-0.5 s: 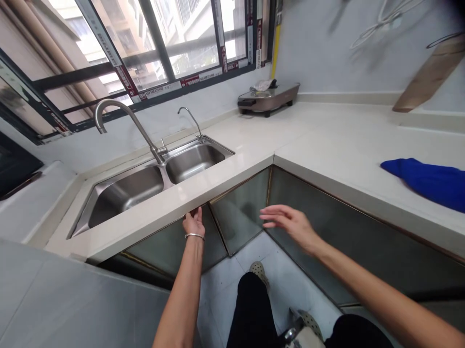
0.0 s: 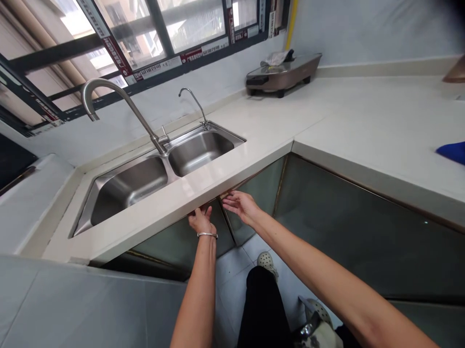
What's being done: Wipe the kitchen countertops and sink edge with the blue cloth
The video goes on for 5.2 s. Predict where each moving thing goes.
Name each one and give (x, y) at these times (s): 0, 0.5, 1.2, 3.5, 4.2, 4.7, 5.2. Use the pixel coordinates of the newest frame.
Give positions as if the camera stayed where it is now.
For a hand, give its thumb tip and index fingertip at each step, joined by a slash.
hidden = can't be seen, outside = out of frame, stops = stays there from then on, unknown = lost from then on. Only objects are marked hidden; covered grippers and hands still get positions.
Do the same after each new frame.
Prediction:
blue cloth: (453, 153) (453, 153) (453, 153) (453, 153) (453, 153) (410, 133) (383, 122)
grey-green cabinet door with bronze trim: hidden (185, 243) (184, 246) (182, 240) (193, 238) stops
right hand: (231, 199)/(230, 191) (226, 195)/(230, 192) (228, 193)/(231, 189) (227, 191)/(233, 189) (433, 166)/(441, 154) unknown

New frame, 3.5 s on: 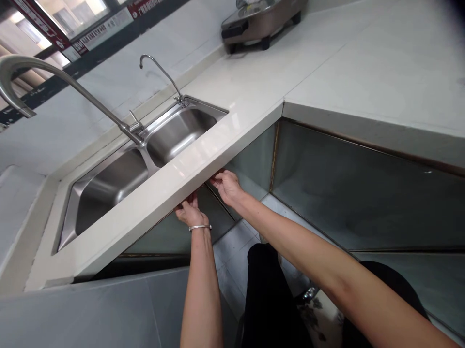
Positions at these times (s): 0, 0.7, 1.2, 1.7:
blue cloth: outside outside (461, 58) (398, 52)
grey-green cabinet door with bronze trim: (177, 235) (187, 231) stops
left hand: (185, 197)/(179, 193) (197, 196)/(192, 192) (220, 172)/(216, 143) (213, 170)/(212, 142)
right hand: (213, 177)/(219, 174) (463, 106)/outside unknown

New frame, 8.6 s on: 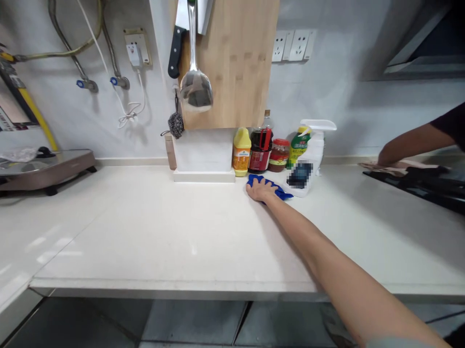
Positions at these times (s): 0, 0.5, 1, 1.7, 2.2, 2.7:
blue cloth: (269, 188) (264, 189) (245, 248) (208, 248) (91, 267) hidden
right hand: (247, 185)/(255, 181) (243, 187)/(251, 183) (220, 268)/(218, 237) (178, 265)/(186, 237) (27, 296)/(68, 258) unknown

